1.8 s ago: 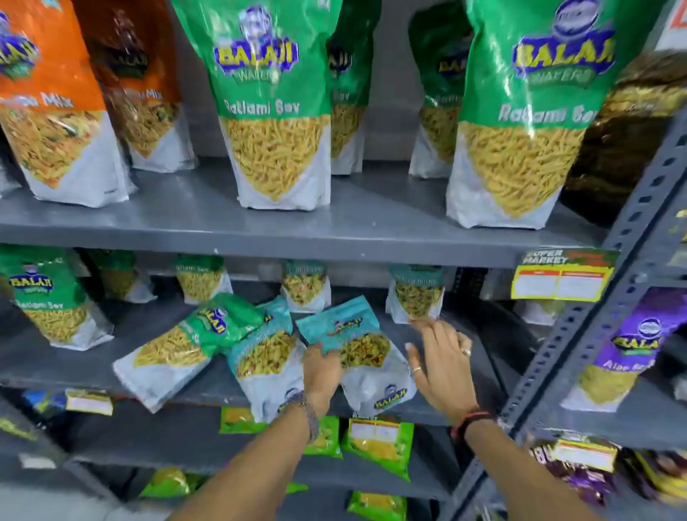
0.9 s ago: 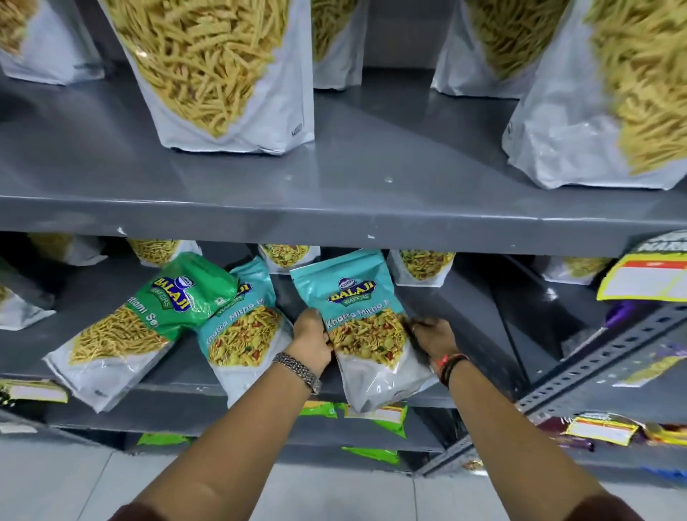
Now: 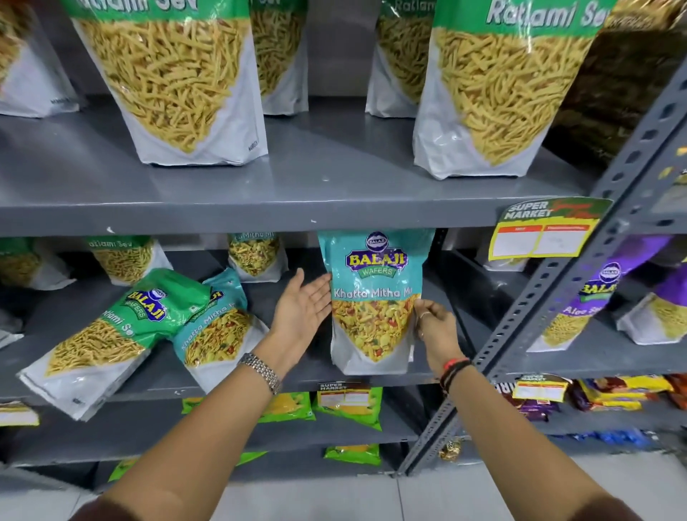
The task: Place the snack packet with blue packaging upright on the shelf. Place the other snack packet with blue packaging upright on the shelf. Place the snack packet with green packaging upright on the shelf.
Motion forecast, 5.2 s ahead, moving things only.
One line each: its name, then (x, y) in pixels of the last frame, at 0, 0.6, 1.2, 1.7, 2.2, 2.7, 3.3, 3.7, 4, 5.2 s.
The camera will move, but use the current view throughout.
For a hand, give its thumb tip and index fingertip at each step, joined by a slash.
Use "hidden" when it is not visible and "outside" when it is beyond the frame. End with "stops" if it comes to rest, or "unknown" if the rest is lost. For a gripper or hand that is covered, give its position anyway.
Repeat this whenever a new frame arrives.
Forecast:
blue Khatta Mitha snack packet: (374, 300) (390, 287) stops
blue Khatta Mitha snack packet: (217, 333) (217, 333) (229, 340) (235, 338) (253, 337) (257, 320) (258, 290) (263, 289) stops
green Ratlami Sev snack packet: (113, 339) (113, 339) (113, 339) (113, 339) (113, 339) (113, 339) (113, 339) (113, 339) (130, 337) (84, 309)
left hand: (305, 269)/(333, 275) (320, 270)/(334, 264) (180, 345)/(187, 340) (184, 350)/(194, 355) (206, 338)/(218, 335) (204, 310)/(210, 304) (206, 280)/(206, 274) (171, 285)/(182, 278) (107, 297)/(119, 287) (35, 305)/(58, 301)
right hand: (419, 305)/(411, 308) (425, 297)/(422, 295) (318, 333)/(306, 327) (253, 314)/(262, 321) (292, 342)/(288, 341) (304, 328)/(293, 344) (306, 290)/(292, 289) (302, 332)/(298, 331) (243, 349)/(227, 344) (137, 302)/(114, 308)

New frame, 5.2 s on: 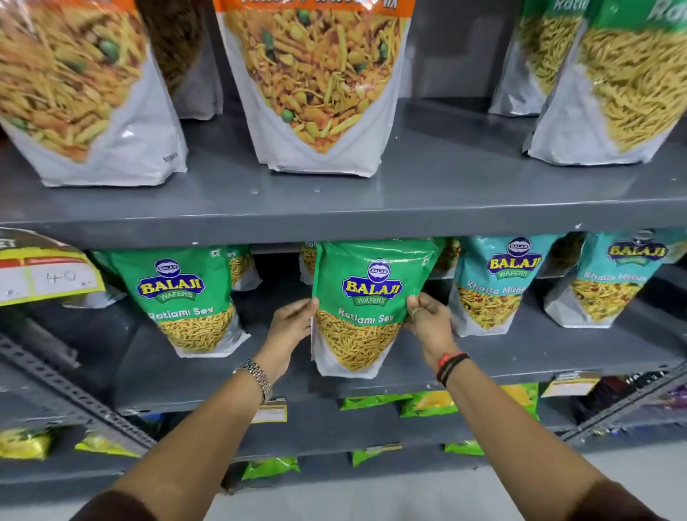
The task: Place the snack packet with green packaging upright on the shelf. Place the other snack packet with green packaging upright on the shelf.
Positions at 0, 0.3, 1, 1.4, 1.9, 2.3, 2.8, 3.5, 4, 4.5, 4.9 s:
blue Khatta Mitha snack packet: (497, 284) (497, 284) (497, 284) (497, 284) (497, 284) (497, 284) (497, 284) (497, 284) (486, 284) (477, 283) (474, 280)
green Ratlami Sev snack packet: (365, 307) (347, 288) (345, 285) (345, 285) (345, 285) (345, 285) (333, 291) (328, 291) stops
left hand: (318, 305)/(321, 301) (305, 287)/(305, 284) (192, 344)/(201, 347) (125, 312)/(164, 316) (166, 342)/(176, 345) (275, 330)/(283, 327) (281, 295)/(296, 303) (356, 337)/(362, 340) (448, 290)/(441, 298) (438, 289)/(434, 295) (502, 332)/(495, 332)
right hand: (409, 299)/(406, 305) (389, 269)/(380, 269) (329, 346)/(317, 346) (232, 333)/(228, 316) (267, 346)/(255, 335) (387, 326)/(380, 316) (367, 311)/(357, 307) (494, 346)/(489, 345) (513, 320)/(502, 290) (507, 311)/(496, 288) (630, 339)/(628, 326)

